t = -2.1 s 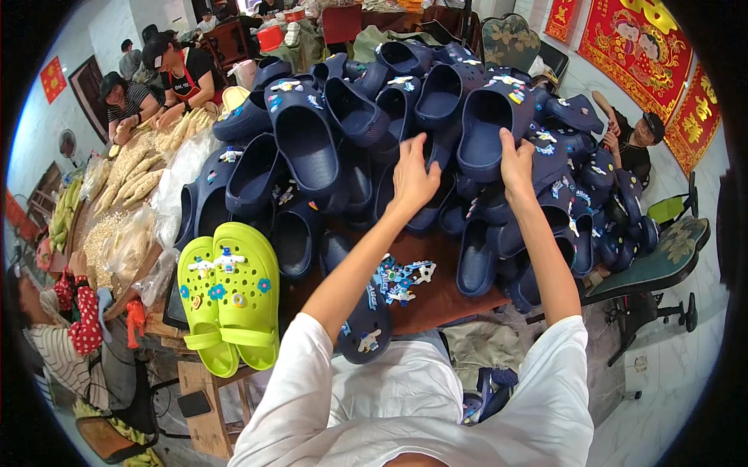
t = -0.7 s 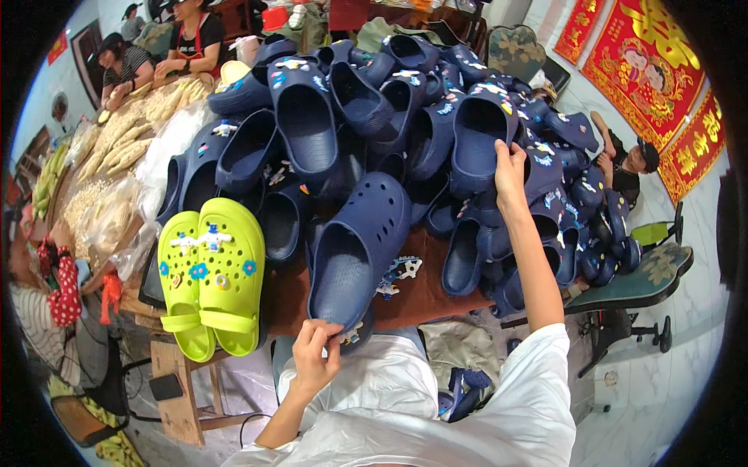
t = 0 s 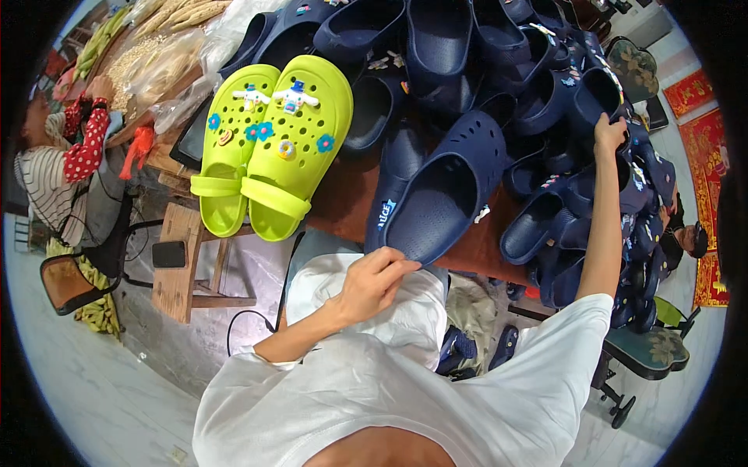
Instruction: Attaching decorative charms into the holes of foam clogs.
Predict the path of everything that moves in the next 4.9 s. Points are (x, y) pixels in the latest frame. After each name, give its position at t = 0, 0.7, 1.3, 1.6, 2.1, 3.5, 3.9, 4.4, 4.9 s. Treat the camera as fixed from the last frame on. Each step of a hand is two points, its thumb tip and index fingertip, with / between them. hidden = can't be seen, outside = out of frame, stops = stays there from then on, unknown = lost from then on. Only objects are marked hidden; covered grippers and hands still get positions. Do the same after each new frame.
navy clog with open holes: (449, 187) (451, 195) (490, 209) (496, 233) (496, 238) (439, 185) stops
navy clog with two Alice banners: (395, 187) (395, 187) (395, 187) (406, 201) (391, 203) (432, 238) (437, 245) (472, 189) (548, 133)
left hand: (397, 275)/(417, 266) (422, 287)/(435, 274) (386, 259)/(382, 232) (384, 258)/(355, 217) (339, 242)/(343, 211) (357, 236)/(369, 201) (347, 179)/(369, 175) (388, 217)/(391, 201) (390, 219)/(393, 205)
right hand: (602, 113)/(621, 119) (571, 126)/(581, 115) (497, 244)/(495, 229) (499, 269)/(503, 251) (490, 274)/(504, 253) (523, 227)/(503, 217) (486, 288)/(482, 273) (462, 280)/(462, 263) (501, 202)/(502, 195)

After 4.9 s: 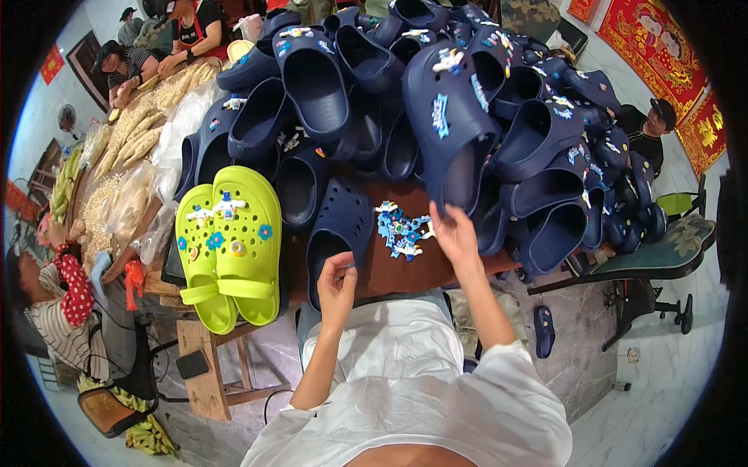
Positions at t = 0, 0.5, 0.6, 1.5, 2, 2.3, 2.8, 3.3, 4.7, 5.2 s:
navy clog with open holes: (340, 237) (340, 237) (340, 237) (340, 237) (325, 229) (323, 228) (325, 256) hidden hidden hidden
navy clog with two Alice banners: (450, 126) (449, 133) (450, 134) (443, 143) stops
left hand: (354, 269)/(352, 256) (354, 270)/(352, 257) (355, 270)/(353, 257) (358, 269)/(349, 251) (363, 250)/(353, 232) (357, 242)/(351, 225) (353, 289)/(347, 270) unknown
right hand: (449, 208)/(447, 200) (448, 191)/(448, 189) (451, 190)/(450, 190) (424, 245)/(421, 225) (388, 228)/(383, 214) (410, 216)/(402, 207) (400, 220)/(409, 211) (388, 210)/(385, 207) (381, 208)/(377, 201) (399, 228)/(391, 224)

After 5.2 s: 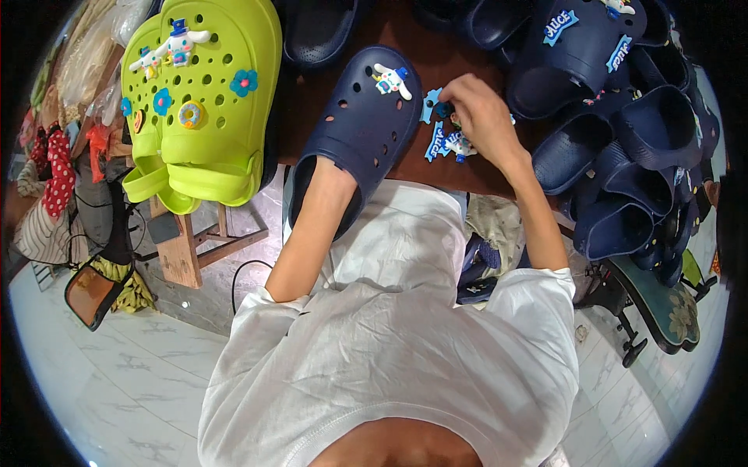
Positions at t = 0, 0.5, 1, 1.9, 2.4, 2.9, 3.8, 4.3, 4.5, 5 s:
blue Alice banner charm: (430, 104) (436, 102) (442, 92) (407, 144) stops
right hand: (456, 106)/(448, 97) (450, 103)/(448, 91) (444, 100)/(450, 91) (406, 168)/(409, 148) (402, 176)/(406, 145) (426, 84)/(431, 63) (497, 146)/(497, 133) (507, 142)/(507, 124) (496, 143)/(500, 123) (501, 127)/(501, 119)

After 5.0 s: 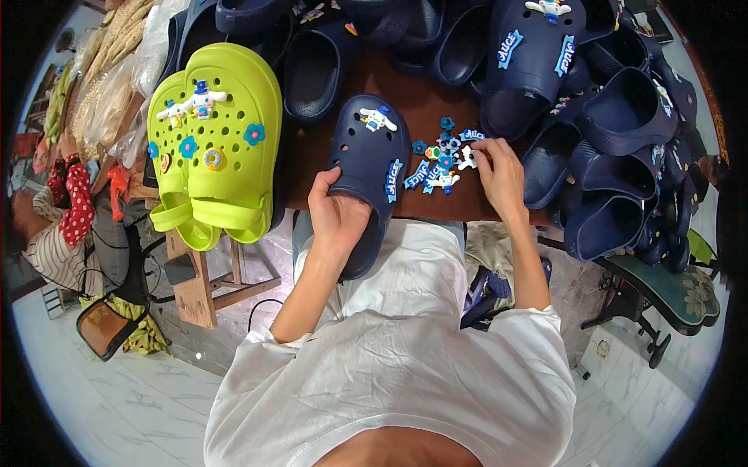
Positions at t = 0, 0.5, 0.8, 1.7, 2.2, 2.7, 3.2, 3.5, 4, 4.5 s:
white long-eared character charm: (376, 119) (378, 123) (381, 122) (410, 119) hidden hidden hidden hidden hidden (414, 120)
blue Alice banner charm: (393, 180) (389, 185) (392, 185) (411, 188) hidden hidden hidden (413, 187) (401, 191) (398, 190)
round green and orange charm: (432, 152) (432, 152) (432, 152) (402, 142) (414, 144) (411, 139) (417, 144) (396, 134) (380, 133) (387, 128)
left hand: (334, 168)/(358, 150) (331, 166)/(351, 149) (334, 165)/(352, 148) (377, 179)/(382, 162) (400, 186)/(398, 165) (400, 176)/(402, 160) (406, 187)/(406, 171) (384, 174)/(386, 156) (354, 159)/(369, 147) (354, 155)/(368, 145)
right hand: (481, 153)/(480, 146) (495, 133)/(492, 126) (478, 137)/(475, 129) (414, 138)/(410, 132) (424, 140)/(418, 132) (421, 143)/(418, 131) (423, 141)/(429, 132) (404, 133)/(405, 125) (385, 137)/(382, 125) (399, 138)/(394, 108)

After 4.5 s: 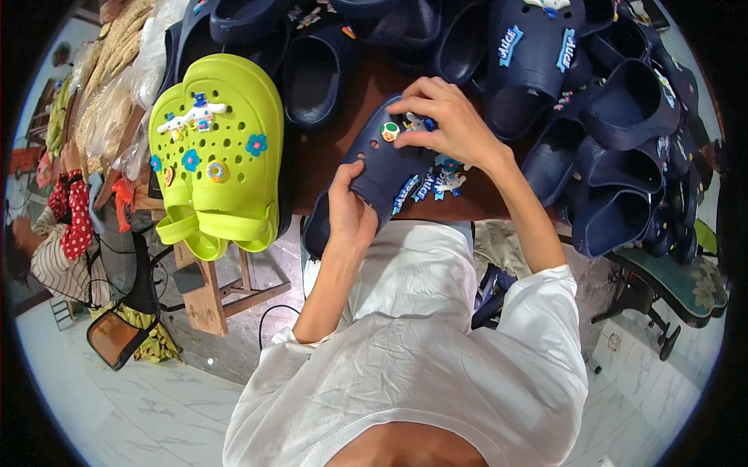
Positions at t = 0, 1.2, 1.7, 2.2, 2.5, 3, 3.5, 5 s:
white long-eared character charm: (417, 123) (398, 134) stops
round green and orange charm: (390, 132) (372, 141) stops
lavender heart charm: hidden hidden hidden (456, 144) (430, 158) (412, 152) stops
left hand: (359, 161)/(372, 150) (356, 172)/(365, 160) (361, 175)/(368, 162) (345, 175)/(361, 162) (369, 175)/(379, 165) (380, 179)/(390, 172) (380, 184)/(391, 174) (367, 186)/(381, 175)
right hand: (403, 142)/(397, 112) (480, 175)/(477, 165) (462, 157)/(463, 145) (462, 152)/(464, 146) (436, 165)/(440, 159) (417, 162)/(422, 157) (419, 165)/(421, 160) (423, 161)/(428, 157)

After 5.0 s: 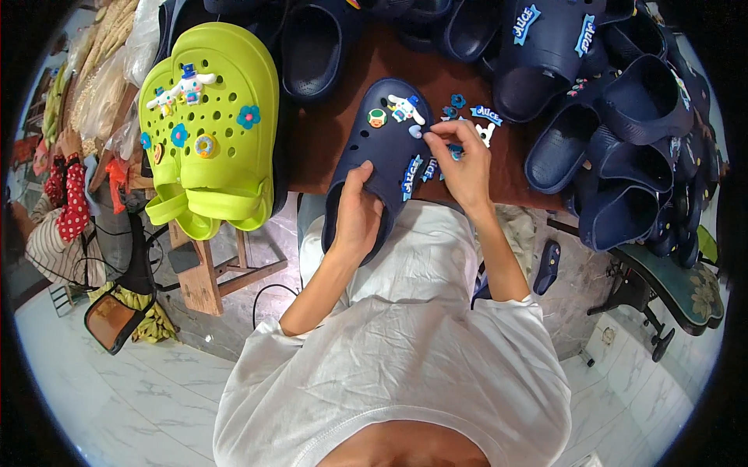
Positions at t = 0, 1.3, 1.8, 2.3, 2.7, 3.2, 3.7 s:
white long-eared character charm: (406, 109) (404, 109) (406, 109) (408, 110) (432, 115) (422, 122) (408, 119)
round green and orange charm: (376, 118) (376, 119) (378, 117) (380, 120) (405, 124) (394, 136) (380, 129)
lavender bow charm: hidden hidden (446, 121) (436, 137) (394, 148) (375, 153) (360, 146)
left hand: (367, 163)/(382, 151) (359, 163)/(373, 153) (358, 162)/(373, 154) (348, 161)/(365, 146) (374, 174)/(386, 156) (363, 190)/(375, 170) (346, 180)/(363, 160)
right hand: (428, 138)/(433, 134) (467, 140)/(468, 133) (446, 131)/(454, 121) (447, 135)/(441, 127) (404, 147)/(402, 139) (392, 161)/(388, 152) (384, 176)/(371, 146)

